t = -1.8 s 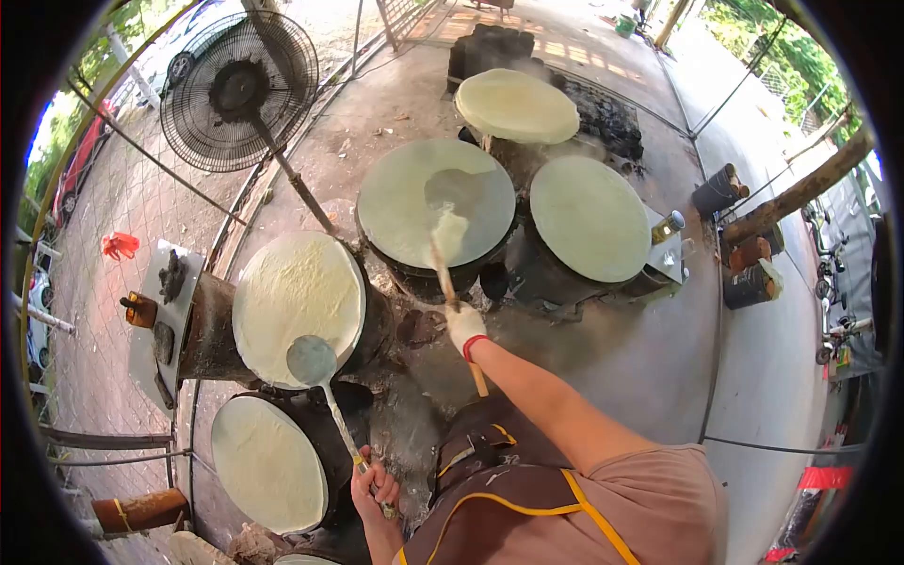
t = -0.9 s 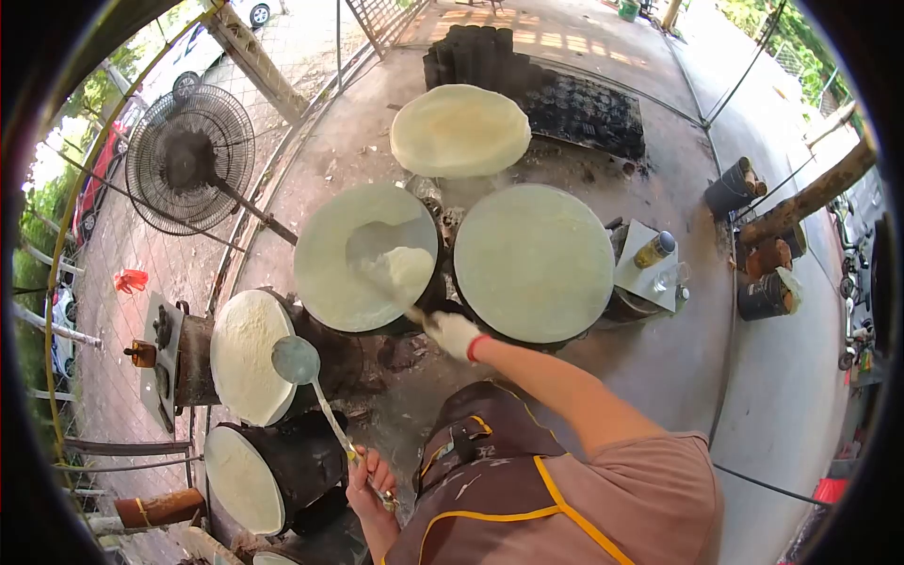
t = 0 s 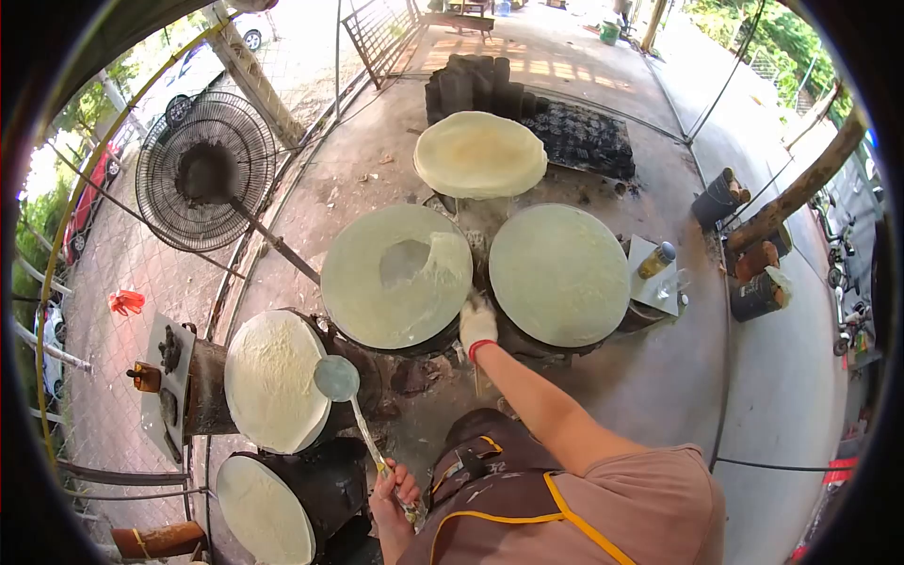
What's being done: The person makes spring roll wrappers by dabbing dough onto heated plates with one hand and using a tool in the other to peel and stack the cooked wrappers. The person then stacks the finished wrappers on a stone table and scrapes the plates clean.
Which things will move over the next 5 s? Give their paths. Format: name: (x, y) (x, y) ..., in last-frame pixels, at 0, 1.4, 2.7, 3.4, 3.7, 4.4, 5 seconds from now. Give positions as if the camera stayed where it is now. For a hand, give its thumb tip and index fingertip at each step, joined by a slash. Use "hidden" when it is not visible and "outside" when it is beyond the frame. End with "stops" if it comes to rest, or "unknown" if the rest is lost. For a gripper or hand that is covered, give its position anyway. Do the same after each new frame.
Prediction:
long-handled metal ladle: (356, 410) (380, 343) (284, 560) outside outside (236, 535) (246, 528)
long wooden spreading stick: (470, 299) (469, 301) (275, 430) (204, 483) (221, 473) (279, 330) (272, 301)
thin round pale wrapper: (264, 510) (264, 510) (264, 510) (245, 526) (238, 518) (265, 384) (239, 366)
thin round pale wrapper: (277, 380) (277, 380) (277, 380) (277, 380) (277, 380) (267, 375) (258, 369)
left hand: (387, 472)/(391, 463) (414, 380)/(410, 383) outside outside outside (259, 560)/(260, 555) (272, 550)/(272, 547)
right hand: (466, 301)/(469, 288) (484, 308)/(480, 312) (303, 455)/(309, 451) (211, 498)/(215, 495) (231, 495)/(233, 490) (288, 353)/(301, 336) (266, 325)/(269, 318)

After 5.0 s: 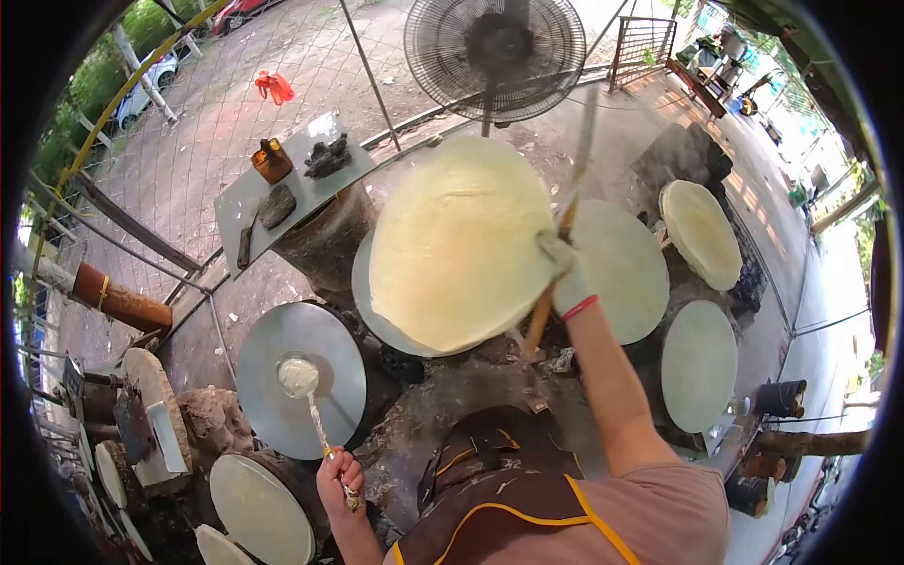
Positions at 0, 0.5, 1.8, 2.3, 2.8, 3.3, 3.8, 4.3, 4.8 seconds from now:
long-handled metal ladle: (314, 410) (474, 376) outside outside hidden outside (415, 523) (469, 252) (431, 242)
long wooden spreading stick: (566, 223) (731, 184) outside outside hidden outside (500, 474) (538, 292) (498, 285)
thin round pale wrapper: (460, 243) (721, 167) hidden hidden hidden hidden (701, 232) stops
thin round pale wrapper: (449, 254) (721, 171) hidden hidden hidden hidden hidden hidden hidden
left hand: (333, 453)/(336, 449) (485, 416)/(488, 431) outside outside unknown
right hand: (543, 236)/(542, 231) (748, 200)/(748, 198) outside outside unknown

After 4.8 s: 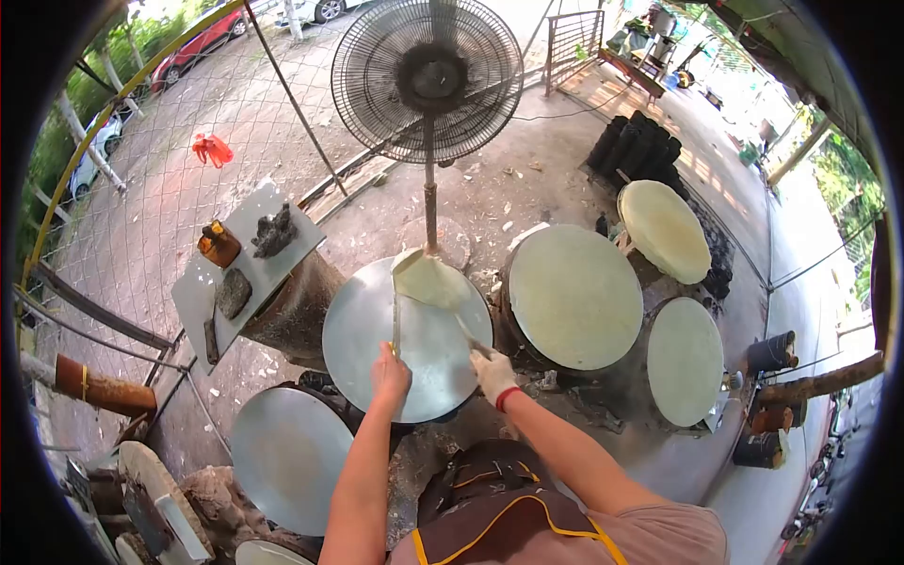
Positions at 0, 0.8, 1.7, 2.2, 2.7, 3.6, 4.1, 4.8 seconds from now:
long-handled metal ladle: (395, 311) (340, 326) (324, 388) (300, 401) (359, 438) (416, 441) (350, 482) outside
long wooden spreading stick: (472, 342) (438, 347) (432, 336) (408, 323) (441, 355) (467, 317) (436, 436) (431, 440)
left hand: (396, 360)/(390, 353) (329, 396)/(321, 367) (351, 461)/(348, 456) (353, 448)/(349, 446) (415, 480)/(406, 483) (470, 494)/(457, 495) (419, 541)/(414, 540) outside
right hand: (476, 354)/(475, 348) (434, 353)/(432, 349) (442, 343)/(438, 339) (422, 320)/(419, 322) (465, 342)/(467, 350) (469, 328)/(464, 329) (457, 454)/(451, 448) (424, 455)/(422, 455)

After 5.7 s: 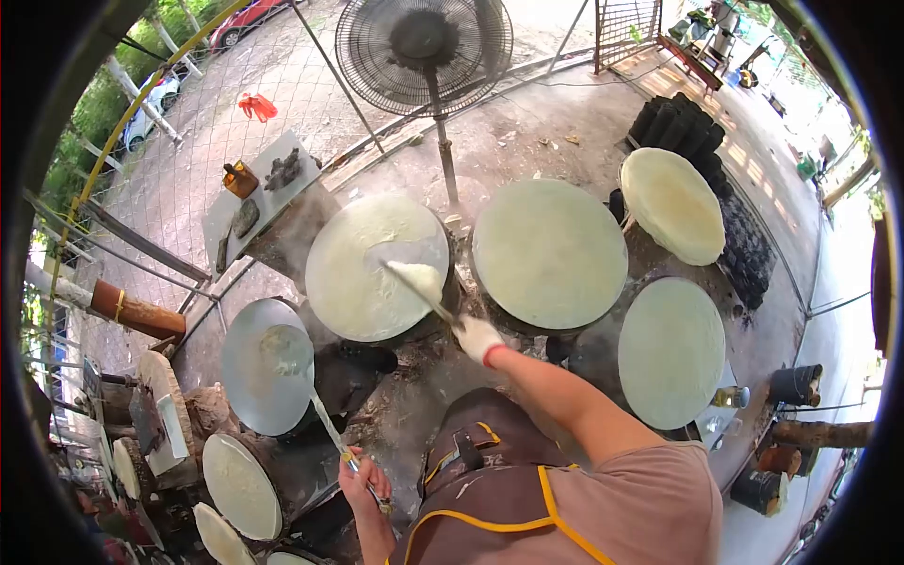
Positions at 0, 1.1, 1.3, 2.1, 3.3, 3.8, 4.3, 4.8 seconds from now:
long-handled metal ladle: (316, 400) (312, 381) (327, 372) (349, 328) (239, 351) (233, 349) (222, 365) (214, 393)
long wooden spreading stick: (441, 311) (429, 277) (428, 284) (449, 281) (326, 337) (274, 352) (265, 360) (252, 359)
left hand: (364, 461)/(359, 451) (338, 443)/(342, 434) (352, 433)/(355, 423) (379, 364)/(376, 366) (267, 397)/(261, 393) (245, 390)/(238, 382) (235, 410)/(223, 394) (226, 442)/(214, 424)
right hand: (455, 326)/(460, 326) (435, 289)/(434, 283) (425, 291)/(424, 283) (456, 299)/(455, 296) (335, 354)/(337, 343) (283, 368)/(288, 362) (268, 374)/(281, 367) (257, 367)/(266, 364)

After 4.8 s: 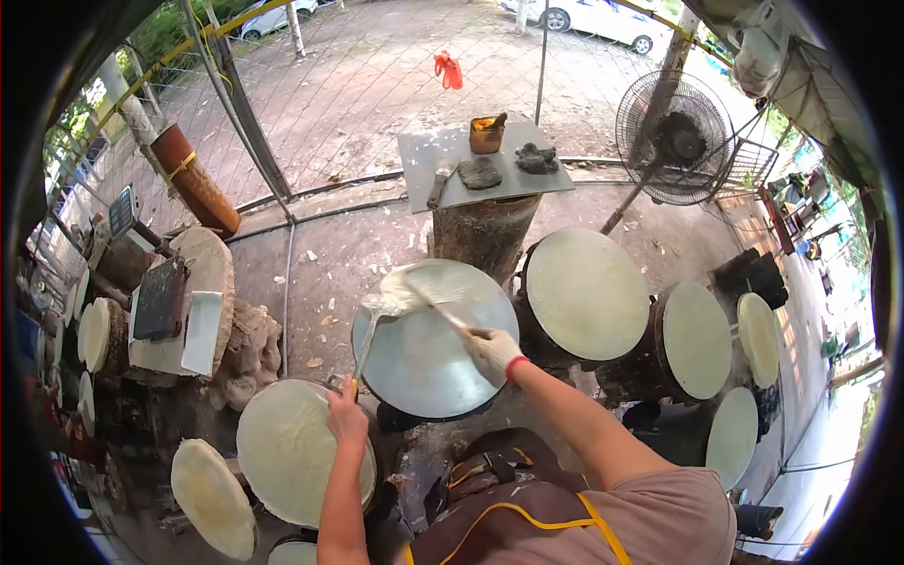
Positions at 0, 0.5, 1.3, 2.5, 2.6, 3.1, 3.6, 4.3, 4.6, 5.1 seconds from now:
long-handled metal ladle: (369, 339) (370, 367) (340, 406) (419, 494) (419, 500) (397, 535) outside (410, 554) (464, 515) (505, 477)
long wooden spreading stick: (456, 323) (445, 325) (453, 350) (479, 346) (486, 338) (495, 396) (417, 453) (477, 436) (528, 393) (546, 406)
left hand: (352, 406)/(348, 377) (366, 442)/(356, 412) (409, 446)/(403, 440) (484, 518)/(479, 511) (485, 524)/(479, 518) outside/(439, 560) outside outside (500, 558)/(500, 544) (540, 522)/(540, 507)
right hand: (468, 336)/(467, 336) (458, 338)/(456, 334) (470, 347)/(467, 351) (490, 337)/(490, 343) (499, 331)/(500, 336) (513, 414)/(504, 414) (419, 468)/(420, 459) (488, 452)/(485, 446) (537, 408)/(532, 402) (561, 412)/(555, 409)

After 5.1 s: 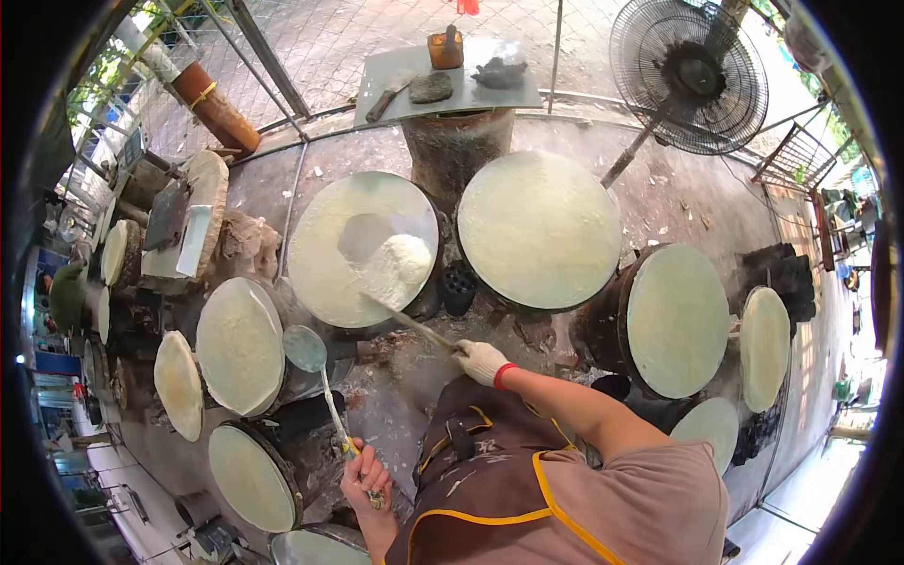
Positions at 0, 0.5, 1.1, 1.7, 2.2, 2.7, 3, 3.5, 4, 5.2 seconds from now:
long-handled metal ladle: (329, 394) (298, 389) (287, 388) (330, 384) (351, 386) (336, 318) (309, 324) (269, 462) outside (230, 518)
long wooden spreading stick: (441, 340) (414, 263) (415, 316) (417, 238) (407, 259) (439, 285) (417, 300) (373, 366) (220, 431) (247, 284)
thin round pale wrapper: (251, 477) (251, 477) (251, 477) (251, 477) (251, 477) (251, 477) (251, 477) (251, 477) (251, 481) (242, 346)
left hand: (353, 457)/(358, 441) (319, 452)/(323, 438) (303, 443)/(309, 431) (338, 443)/(341, 434) (361, 434)/(366, 430) (368, 353)/(364, 357) (328, 373)/(333, 374) (296, 495)/(300, 489) outside (248, 534)/(247, 531)
right hand: (453, 352)/(456, 348) (417, 272)/(417, 257) (427, 339)/(429, 326) (418, 244)/(423, 240) (415, 265)/(413, 264) (446, 296)/(447, 294) (423, 308)/(420, 299) (377, 386)/(379, 378) (228, 442)/(227, 429) (250, 299)/(259, 290)

